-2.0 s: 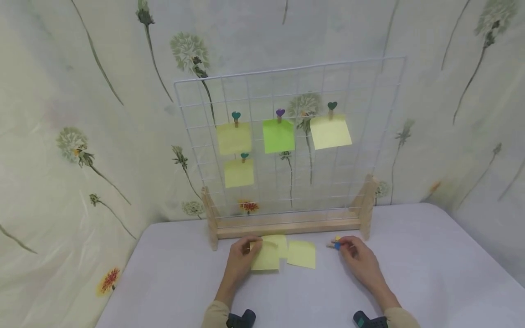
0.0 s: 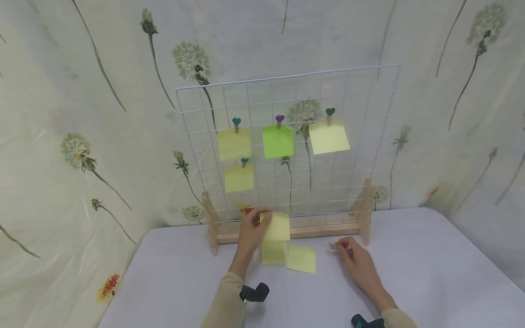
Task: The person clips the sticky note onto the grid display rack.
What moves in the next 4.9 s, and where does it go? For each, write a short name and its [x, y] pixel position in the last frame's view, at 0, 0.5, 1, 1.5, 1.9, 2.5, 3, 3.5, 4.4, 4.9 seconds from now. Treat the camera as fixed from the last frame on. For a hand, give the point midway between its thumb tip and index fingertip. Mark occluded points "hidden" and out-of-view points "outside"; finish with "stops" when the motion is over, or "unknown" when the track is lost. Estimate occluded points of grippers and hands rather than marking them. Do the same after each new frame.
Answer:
pale yellow sticky note: [276, 226] [277, 222] [279, 214] [280, 209] [281, 205] [281, 202] [283, 199] [283, 197] stops
wooden clip with blue heart: [335, 247] [334, 244] [330, 237] [329, 232] [328, 226] [325, 217] [320, 207] [315, 199] [301, 189] [294, 184]
left hand: [281, 210] [282, 206] [283, 198] [283, 194] [281, 191] [283, 187] [284, 185] [284, 183] stops
right hand: [344, 242] [341, 239] [339, 233] [336, 227] [336, 222] [333, 212] [328, 203] [324, 196] [311, 184] [304, 179]

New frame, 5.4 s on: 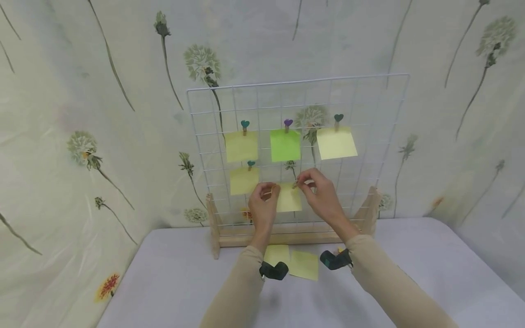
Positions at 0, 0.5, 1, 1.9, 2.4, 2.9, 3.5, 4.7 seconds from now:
wooden clip with blue heart: [297, 184] [295, 180] [293, 177] [290, 178] stops

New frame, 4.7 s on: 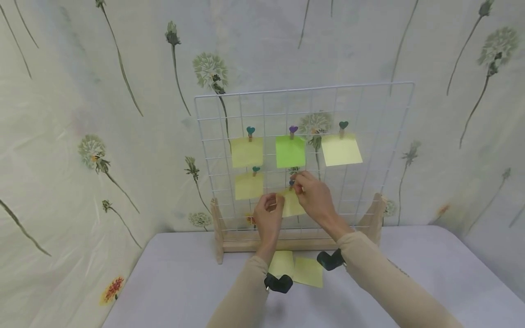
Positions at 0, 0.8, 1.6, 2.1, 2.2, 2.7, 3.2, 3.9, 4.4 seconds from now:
left hand: [290, 194] [293, 202] [296, 209] [298, 214] [299, 215] [303, 223] [311, 236] [313, 249] [313, 254]
right hand: [308, 188] [313, 192] [326, 209] [331, 216] [332, 217] [338, 224] [345, 229] [350, 238] [356, 244]

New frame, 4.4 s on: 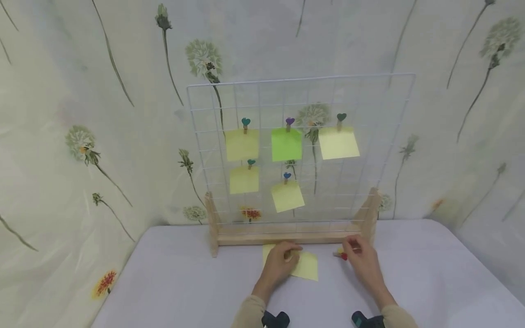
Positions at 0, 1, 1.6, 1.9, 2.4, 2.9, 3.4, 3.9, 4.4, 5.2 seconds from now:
pale yellow sticky note: [304, 265] [304, 266] [304, 273] [306, 268] [306, 265] [302, 262] [300, 259] [306, 255] [311, 250] [319, 241]
wooden clip with red heart: [340, 255] [340, 255] [340, 255] [341, 255] [345, 253] [350, 251] [351, 253] [353, 252] [356, 248] [356, 242]
left hand: [309, 248] [309, 250] [310, 253] [308, 250] [306, 248] [305, 245] [305, 241] [309, 238] [312, 230] [320, 225]
right hand: [351, 238] [357, 246] [354, 251] [354, 252] [357, 250] [361, 247] [361, 246] [363, 245] [368, 242] [368, 236]

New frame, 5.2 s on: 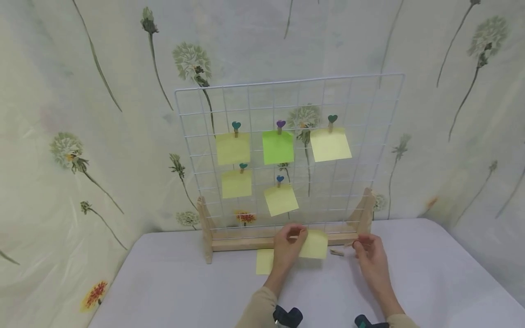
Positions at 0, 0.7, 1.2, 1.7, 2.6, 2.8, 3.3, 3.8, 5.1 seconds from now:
pale yellow sticky note: [313, 244] [317, 238] [321, 236] [325, 231] [332, 223] [332, 222] [332, 217] [331, 214] [329, 207]
wooden clip with red heart: [351, 243] [351, 235] [350, 227] [350, 220] [350, 215] [351, 214] [353, 211] [353, 209] [346, 200]
left hand: [314, 227] [317, 221] [321, 218] [324, 215] [326, 208] [327, 207] [327, 201] [326, 199] [324, 193]
right hand: [363, 237] [360, 226] [359, 217] [357, 214] [359, 210] [360, 209] [362, 207] [363, 205] [355, 197]

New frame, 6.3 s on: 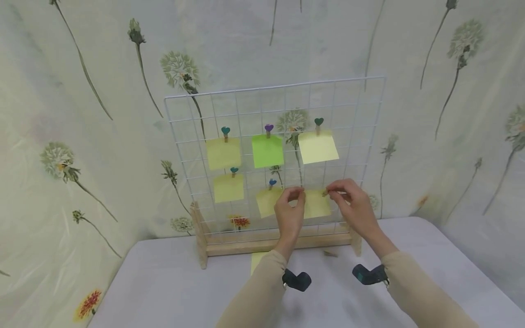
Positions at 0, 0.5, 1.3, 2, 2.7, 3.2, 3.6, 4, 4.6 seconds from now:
wooden clip with red heart: [326, 192] [325, 190] [321, 184] [320, 181] [318, 181] stops
right hand: [336, 191] [335, 187] [330, 182] [329, 179] [326, 179] stops

